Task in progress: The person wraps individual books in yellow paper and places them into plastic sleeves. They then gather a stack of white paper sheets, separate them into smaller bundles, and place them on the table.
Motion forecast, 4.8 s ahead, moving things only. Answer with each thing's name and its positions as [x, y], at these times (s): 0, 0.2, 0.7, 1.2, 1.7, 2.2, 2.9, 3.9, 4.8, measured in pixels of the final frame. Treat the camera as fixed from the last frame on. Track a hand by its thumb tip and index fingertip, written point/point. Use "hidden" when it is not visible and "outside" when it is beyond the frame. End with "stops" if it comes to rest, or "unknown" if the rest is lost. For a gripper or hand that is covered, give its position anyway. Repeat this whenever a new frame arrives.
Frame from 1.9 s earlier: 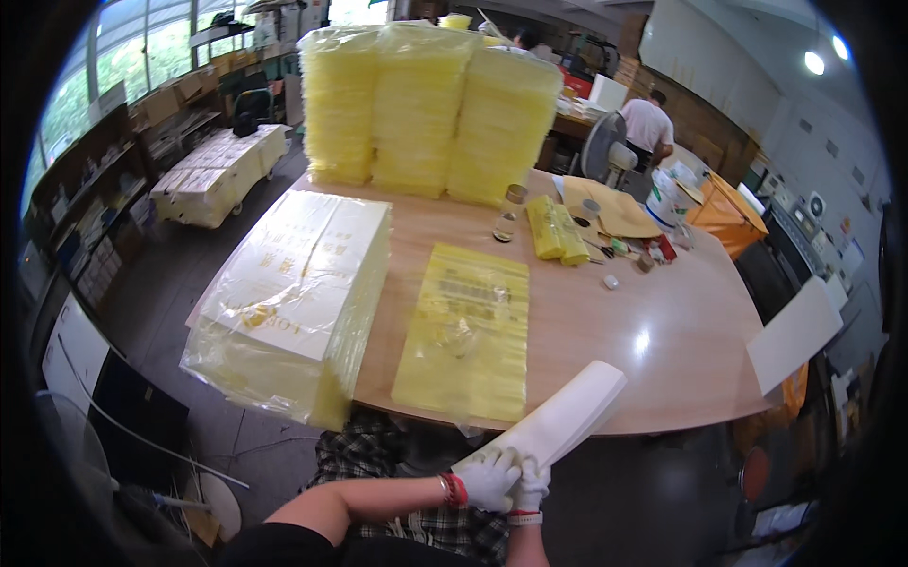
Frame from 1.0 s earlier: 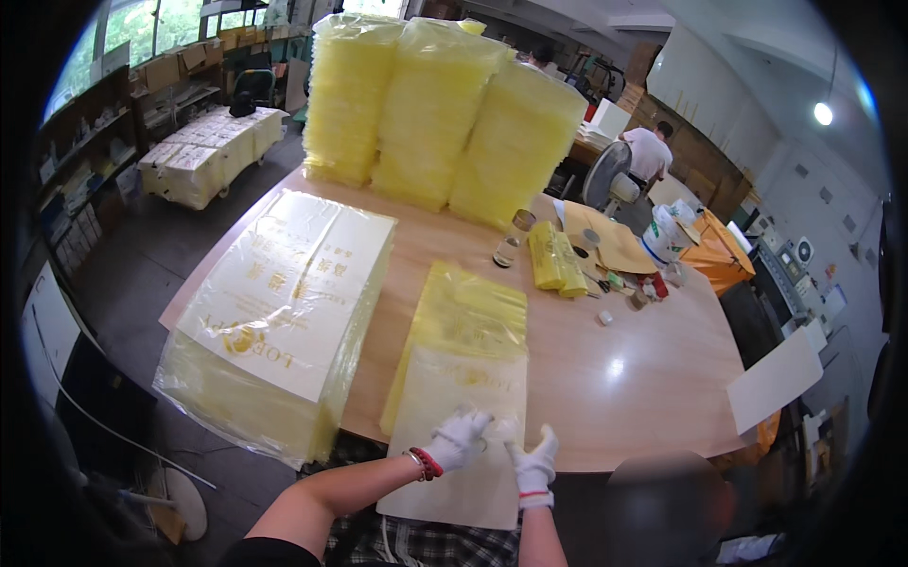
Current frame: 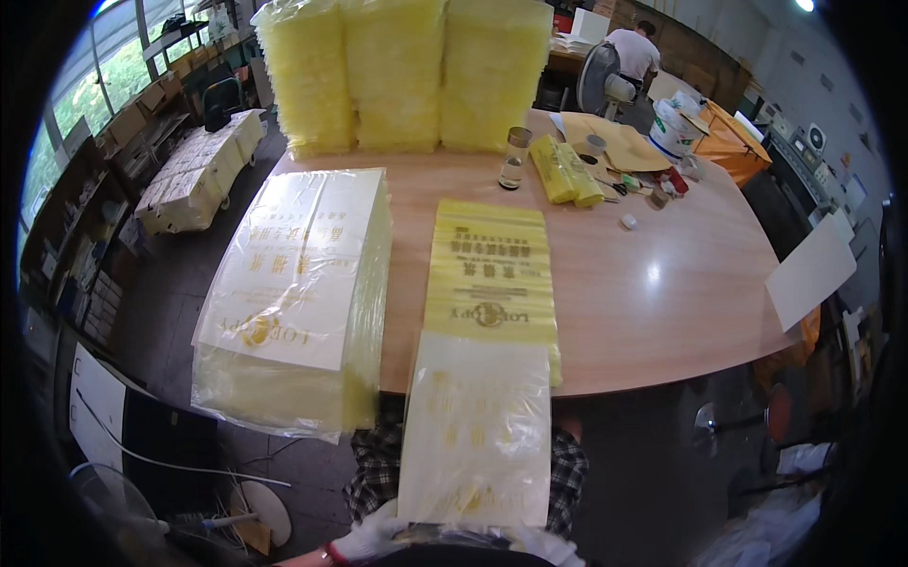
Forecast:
thin bundle of white paper: [478, 428] [489, 370] [423, 321] [281, 270] [295, 276] stops
printed yellowish plastic sleeve: [478, 439] [485, 388] [426, 330] [280, 283] [288, 298] stops
left hand: [418, 525]/[426, 505] [403, 474]/[403, 471] [350, 446]/[350, 458] [202, 358]/[204, 366] [295, 421]/[302, 419] [467, 456]/[467, 452] [531, 433]/[526, 421] unknown
right hand: [523, 524]/[530, 493] [539, 493]/[547, 466] [488, 389]/[474, 376] [335, 374]/[341, 373] [450, 461]/[446, 463] [577, 468]/[572, 466] [590, 510]/[588, 517] [691, 511]/[684, 513] [756, 428]/[744, 431]

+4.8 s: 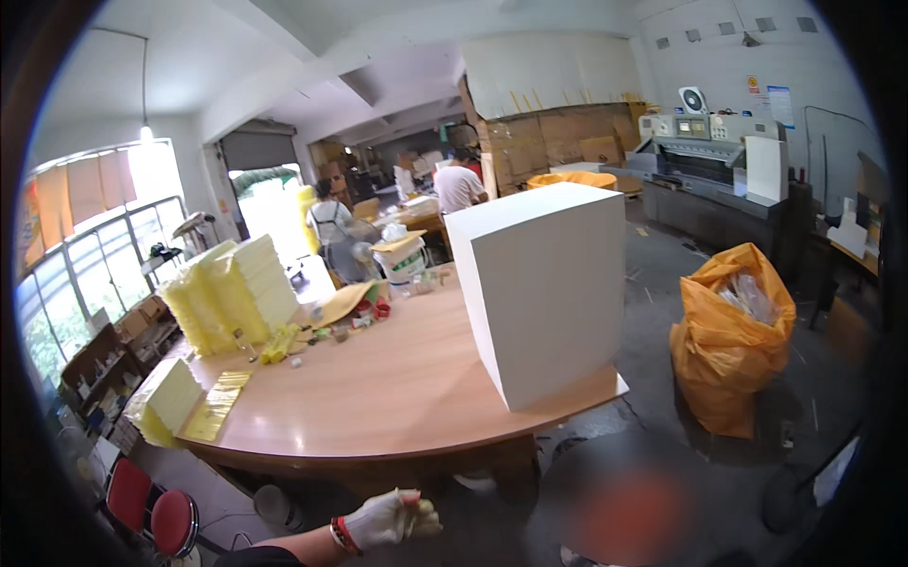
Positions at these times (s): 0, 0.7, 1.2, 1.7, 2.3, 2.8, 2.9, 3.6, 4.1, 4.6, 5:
left hand: [412, 495]/[417, 502] [443, 533]/[452, 545] [467, 489]/[478, 503] [429, 350]/[434, 354] [498, 200]/[488, 191] [413, 271]/[410, 277] [410, 275]/[408, 282] [540, 210]/[545, 199] [561, 228]/[560, 224] [560, 221]/[553, 221] [568, 234]/[549, 216]
right hand: [633, 538]/[623, 543] [647, 563]/outside [685, 541]/[679, 548] [704, 316]/[692, 321] [638, 199]/[629, 200] [594, 339]/[588, 344] [595, 341]/[588, 347] [649, 223]/[642, 218] [608, 192]/[618, 204] [602, 178]/[603, 180] [606, 177]/[610, 190]

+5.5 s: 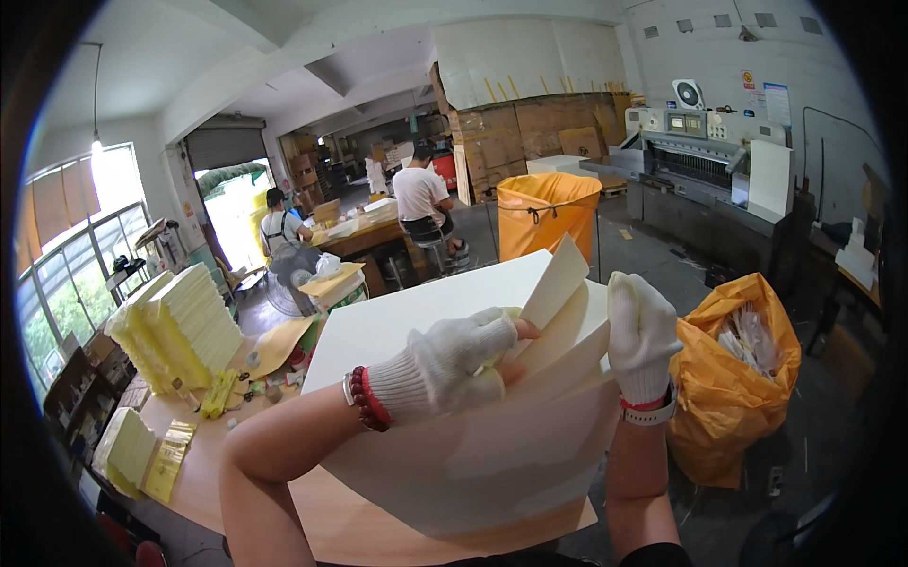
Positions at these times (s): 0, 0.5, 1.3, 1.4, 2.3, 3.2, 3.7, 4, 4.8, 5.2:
left hand: [518, 388]/[532, 332] [515, 385]/[527, 331] [509, 377]/[546, 339] [504, 383]/[540, 344] [505, 371]/[539, 336] [520, 386]/[539, 345] [506, 390]/[534, 350] [519, 394]/[536, 351] [518, 392]/[541, 347] [492, 375]/[540, 351]
right hand: [620, 281]/[620, 307] [619, 287]/[622, 309] [610, 296]/[615, 298] [612, 295]/[616, 296] [614, 304]/[619, 287] stops

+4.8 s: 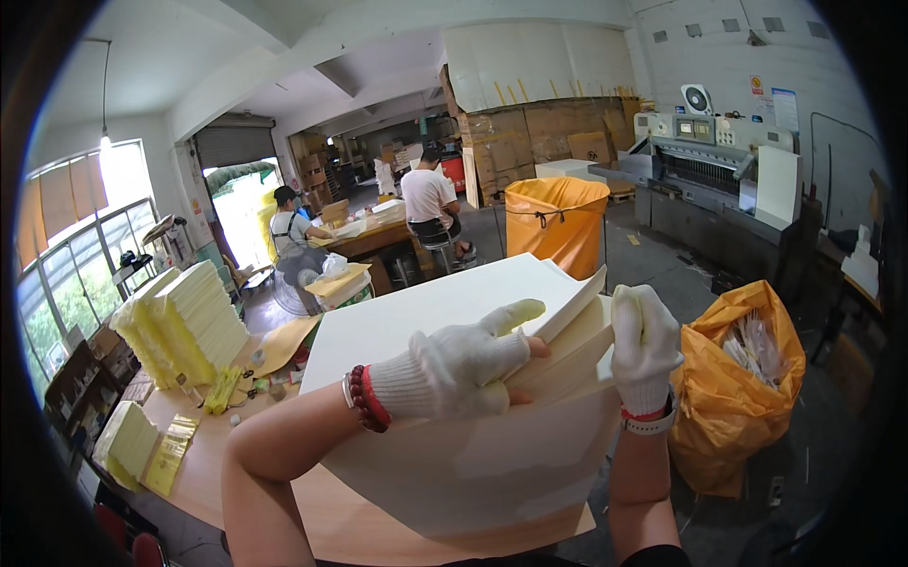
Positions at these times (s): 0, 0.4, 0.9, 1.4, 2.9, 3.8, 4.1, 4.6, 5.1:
fanned bundle of white paper sheets: [457, 312] [454, 312] [453, 311] [454, 312] [455, 311] [454, 316] [459, 317] [431, 337] [248, 448]
left hand: [519, 397]/[543, 351] [493, 379]/[542, 356] [520, 394]/[531, 352] [526, 395]/[537, 358] [518, 396]/[554, 351] [528, 393]/[539, 313] [384, 338]/[369, 291] [319, 365]/[330, 360] [226, 531]/[228, 514]
right hand: [619, 311]/[624, 294] [617, 312]/[623, 296] [621, 312]/[624, 292] [617, 312]/[621, 295] [620, 308]/[620, 303] [569, 277]/[564, 295] [584, 288]/[581, 275] [608, 293]/[596, 268] [622, 291]/[604, 271]

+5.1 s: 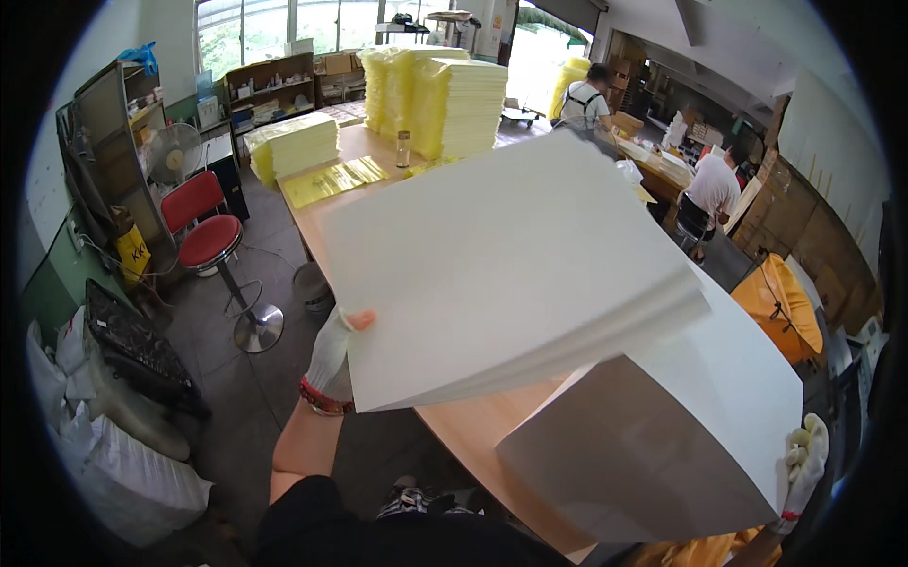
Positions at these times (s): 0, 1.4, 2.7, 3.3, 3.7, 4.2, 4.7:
fanned bundle of white paper sheets: [504, 269] [476, 366] stops
fanned bundle of white paper sheets: [724, 376] [724, 376] [750, 362] stops
left hand: [370, 313]/[388, 296] [743, 442]/[759, 430] [746, 457]/[764, 423] [741, 460]/[779, 433] [740, 463]/[777, 445] [748, 443]/[779, 447] [740, 463]/[775, 444]
right hand: [805, 449]/[813, 424] [777, 493]/[784, 481] [818, 455]/[811, 460] [821, 456]/[817, 456] [817, 459]/[819, 453] [814, 462]/[819, 455] [807, 464]/[825, 453]

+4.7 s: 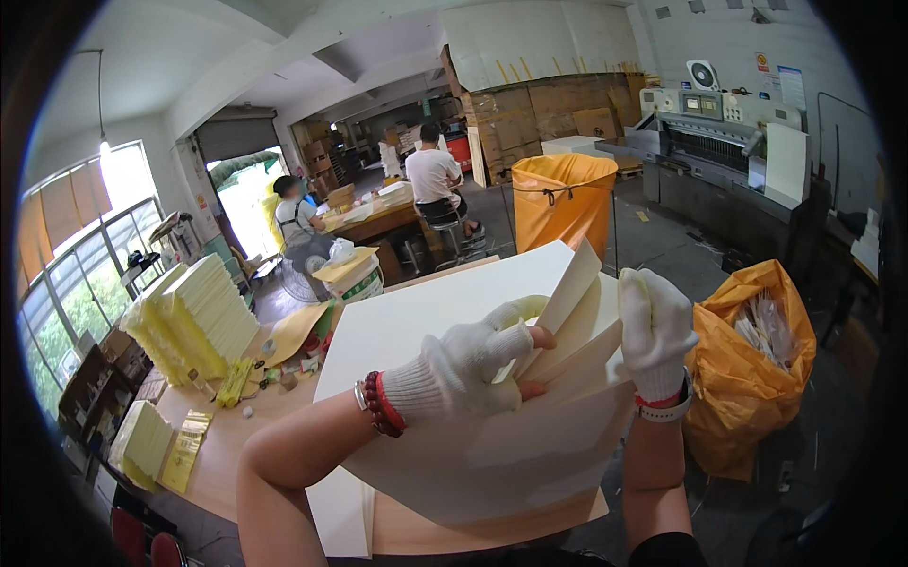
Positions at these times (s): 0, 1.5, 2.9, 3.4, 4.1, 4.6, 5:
left hand: [533, 392]/[547, 345] [525, 379]/[555, 341] [537, 393]/[554, 349] [527, 370]/[554, 342] [530, 366]/[561, 330] [539, 395]/[563, 346] [521, 378]/[567, 357]
right hand: [629, 295]/[627, 273] [630, 310]/[624, 282] [634, 305]/[632, 276] [627, 311]/[626, 285] stops

